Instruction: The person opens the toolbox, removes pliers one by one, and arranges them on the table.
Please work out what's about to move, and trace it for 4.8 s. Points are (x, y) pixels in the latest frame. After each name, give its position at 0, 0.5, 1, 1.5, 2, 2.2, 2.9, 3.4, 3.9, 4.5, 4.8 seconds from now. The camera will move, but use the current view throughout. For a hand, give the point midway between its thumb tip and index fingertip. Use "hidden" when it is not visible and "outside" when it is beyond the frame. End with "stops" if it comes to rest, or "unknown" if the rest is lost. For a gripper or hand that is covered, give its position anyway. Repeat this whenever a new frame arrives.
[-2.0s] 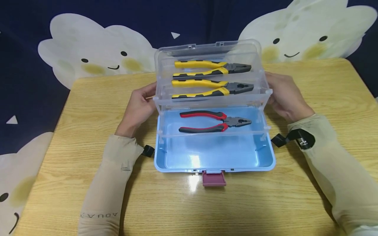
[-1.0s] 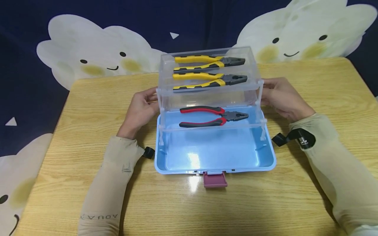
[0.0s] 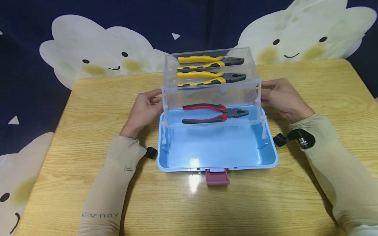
left hand: (169, 94) (169, 94) (168, 94) (169, 94) (169, 94) (166, 93) (151, 88) (160, 112) (168, 129) (169, 138) (170, 138)
right hand: (253, 87) (253, 87) (253, 88) (253, 88) (253, 87) (253, 87) (254, 88) (264, 78) (261, 72) (225, 105) (221, 111)

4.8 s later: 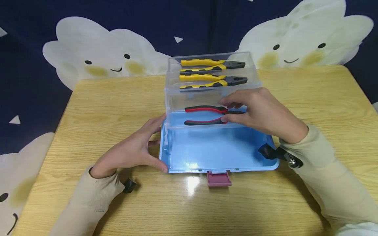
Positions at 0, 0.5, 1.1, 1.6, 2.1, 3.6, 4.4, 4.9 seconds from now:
red and black pliers: (217, 115) (218, 114) (223, 111) (224, 110) (224, 110) (225, 110) (226, 107) (229, 105)
right hand: (222, 113) (222, 114) (226, 112) (225, 111) (226, 112) (226, 114) (229, 108) (232, 108)

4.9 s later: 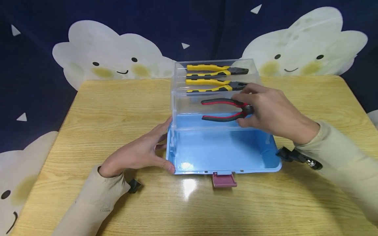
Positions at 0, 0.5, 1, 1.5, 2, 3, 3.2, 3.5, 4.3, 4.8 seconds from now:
red and black pliers: (233, 109) (237, 109) (247, 105) (258, 100) (274, 89) (284, 80) (287, 78) (289, 79) (288, 84) (288, 91)
right hand: (237, 111) (240, 111) (245, 107) (256, 103) (272, 96) (284, 86) (287, 85) (288, 84) (287, 89) (286, 97)

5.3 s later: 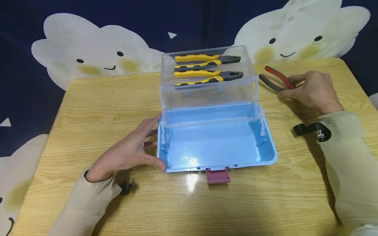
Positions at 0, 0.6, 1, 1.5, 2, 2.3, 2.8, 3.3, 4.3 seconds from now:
red and black pliers: (285, 83) (283, 86) (283, 88) (272, 91) stops
right hand: (284, 89) (285, 90) (286, 82) (279, 65) (265, 58) (249, 61) (225, 72) (218, 75) unknown

